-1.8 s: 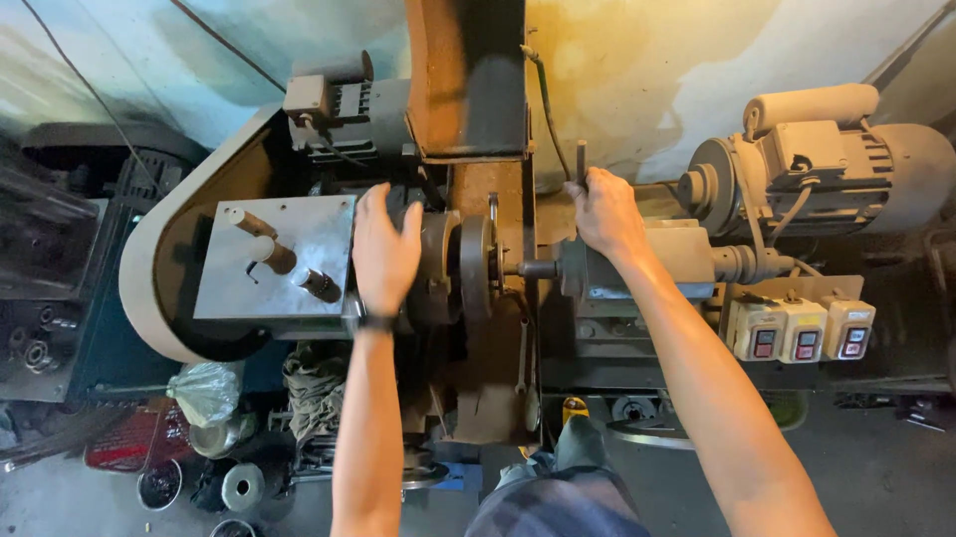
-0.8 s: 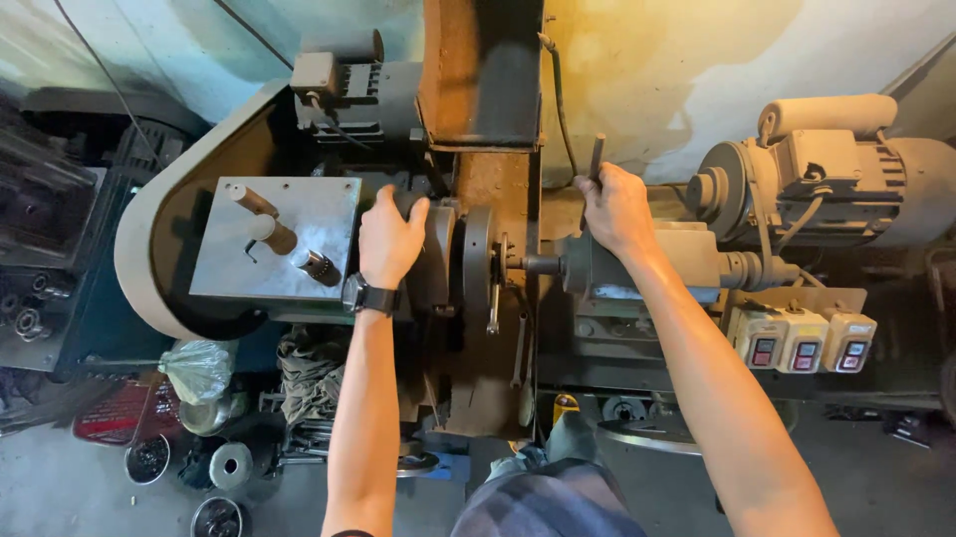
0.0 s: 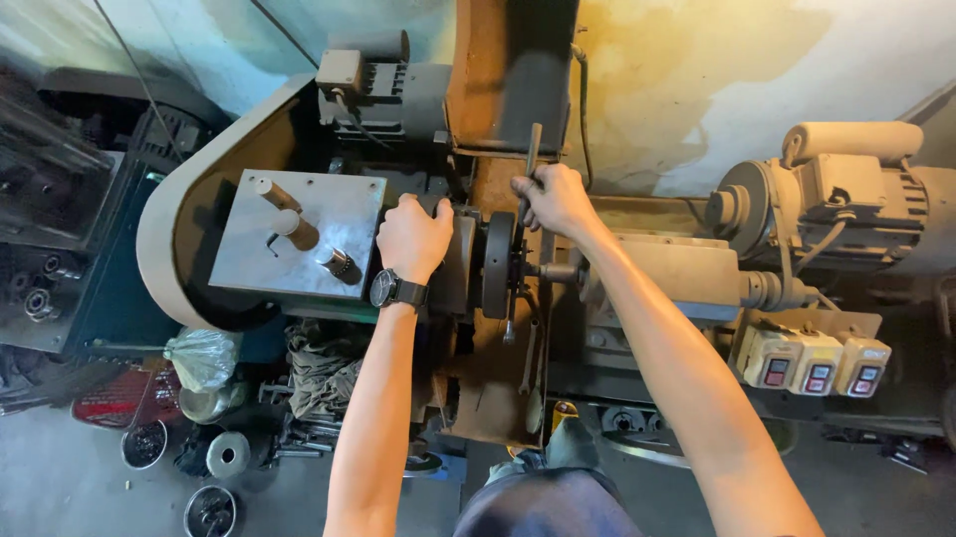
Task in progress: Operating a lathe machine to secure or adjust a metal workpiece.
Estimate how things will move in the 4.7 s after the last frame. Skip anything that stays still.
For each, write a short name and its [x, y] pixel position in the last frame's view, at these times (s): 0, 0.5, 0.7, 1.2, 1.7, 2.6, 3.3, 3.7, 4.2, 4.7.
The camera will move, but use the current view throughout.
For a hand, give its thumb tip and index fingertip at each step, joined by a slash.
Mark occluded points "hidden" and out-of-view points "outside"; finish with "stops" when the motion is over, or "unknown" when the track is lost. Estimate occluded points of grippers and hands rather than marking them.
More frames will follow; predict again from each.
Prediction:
dark metal rod: [530, 172] [622, 186] [613, 193] [612, 191] [611, 194] [532, 162] [597, 190] stops
left hand: [445, 200]/[417, 212] [431, 310]/[398, 288] [435, 346]/[401, 327] [434, 223]/[409, 219] [429, 317]/[391, 303] [447, 194]/[421, 213] [431, 301]/[398, 282] [433, 283]/[400, 267] [430, 276]/[399, 253] [434, 226]/[407, 200]
right hand: [520, 176]/[527, 196] [614, 184]/[616, 185] [604, 190]/[606, 187] [601, 190]/[606, 191] [603, 192]/[608, 191] [519, 166]/[527, 188] [592, 187]/[595, 192] [585, 190]/[591, 191] [597, 182]/[598, 184] [597, 186]/[596, 188]

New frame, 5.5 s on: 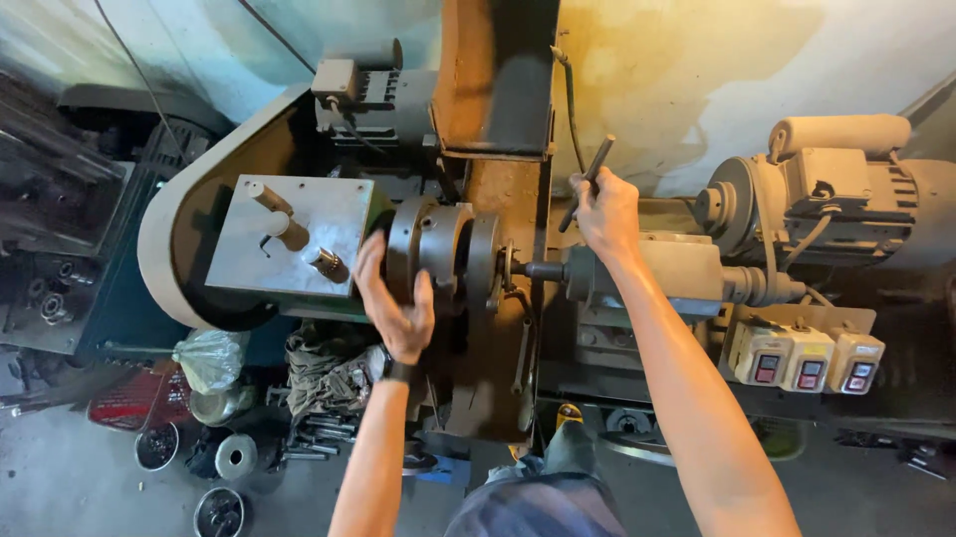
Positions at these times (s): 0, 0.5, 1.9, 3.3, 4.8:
dark metal rod: [587, 182] [591, 182] [529, 160] [594, 188] [588, 192]
left hand: [421, 259]/[388, 235] [422, 221]/[400, 210] [435, 203]/[410, 211] [428, 214]/[403, 211] [427, 339]/[401, 320]
right hand: [581, 179]/[579, 179] [583, 178]/[586, 181] [525, 149]/[523, 157] [581, 188]/[595, 191] [580, 186]/[592, 191]

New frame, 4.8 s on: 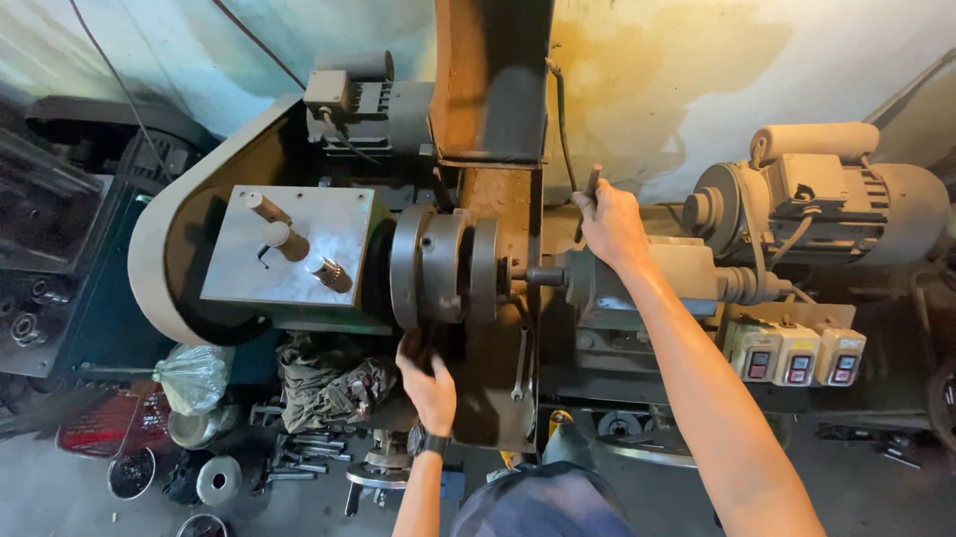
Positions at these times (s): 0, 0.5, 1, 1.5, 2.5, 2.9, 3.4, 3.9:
dark metal rod: [587, 200] [590, 199] [594, 199] [637, 213] hidden hidden hidden hidden
steel wrench: [520, 365] [520, 365] [520, 365] [520, 365] [506, 379] [527, 371] [532, 309] [523, 314]
left hand: [430, 350]/[403, 331] [425, 213]/[404, 213] [419, 339]/[392, 323] [418, 270]/[391, 252] [433, 212]/[410, 222] [439, 209]/[413, 217] [439, 208]/[410, 210] [440, 208]/[409, 209]
right hand: [579, 195]/[590, 199] [581, 191]/[591, 195] [587, 191]/[590, 192] [634, 209]/[623, 203] [519, 348]/[517, 351] [522, 367]/[528, 354] [534, 319]/[540, 308] [522, 311]/[522, 304]

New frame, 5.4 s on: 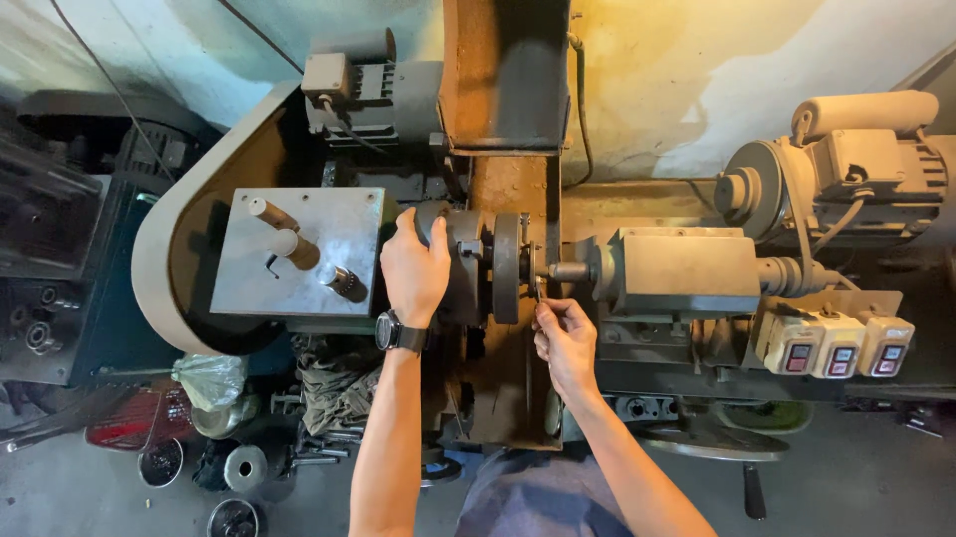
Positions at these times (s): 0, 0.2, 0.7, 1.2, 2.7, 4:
curved metal chuck guard: [505, 76] [505, 76] [505, 76] [505, 76] [477, 294] [533, 309]
left hand: [438, 219]/[413, 209] [434, 234]/[408, 216] [431, 272]/[393, 245] [433, 239]/[398, 216] [488, 453]/[402, 440] [415, 497]/[414, 494]
right hand: [544, 308]/[542, 308] [556, 309]/[554, 306] [549, 304]/[546, 304] [545, 311]/[544, 309] [639, 410]/[629, 406] [489, 504]/[483, 489]

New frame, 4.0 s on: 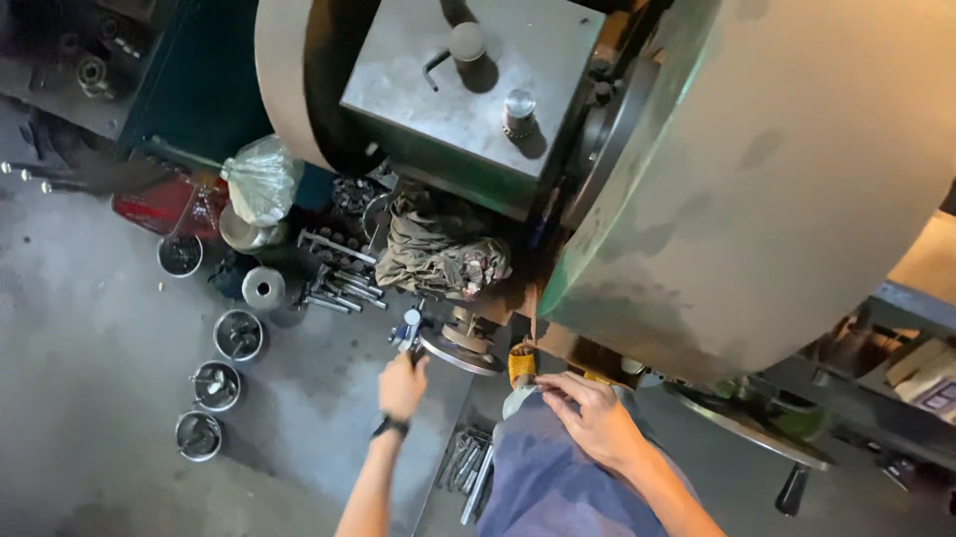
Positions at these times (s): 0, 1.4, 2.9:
left hand: [435, 368]/[433, 365] [447, 337]/[403, 333] [425, 313]/[421, 328]
right hand: [545, 396]/[541, 381] [523, 381]/[519, 369] [534, 384]/[531, 370]

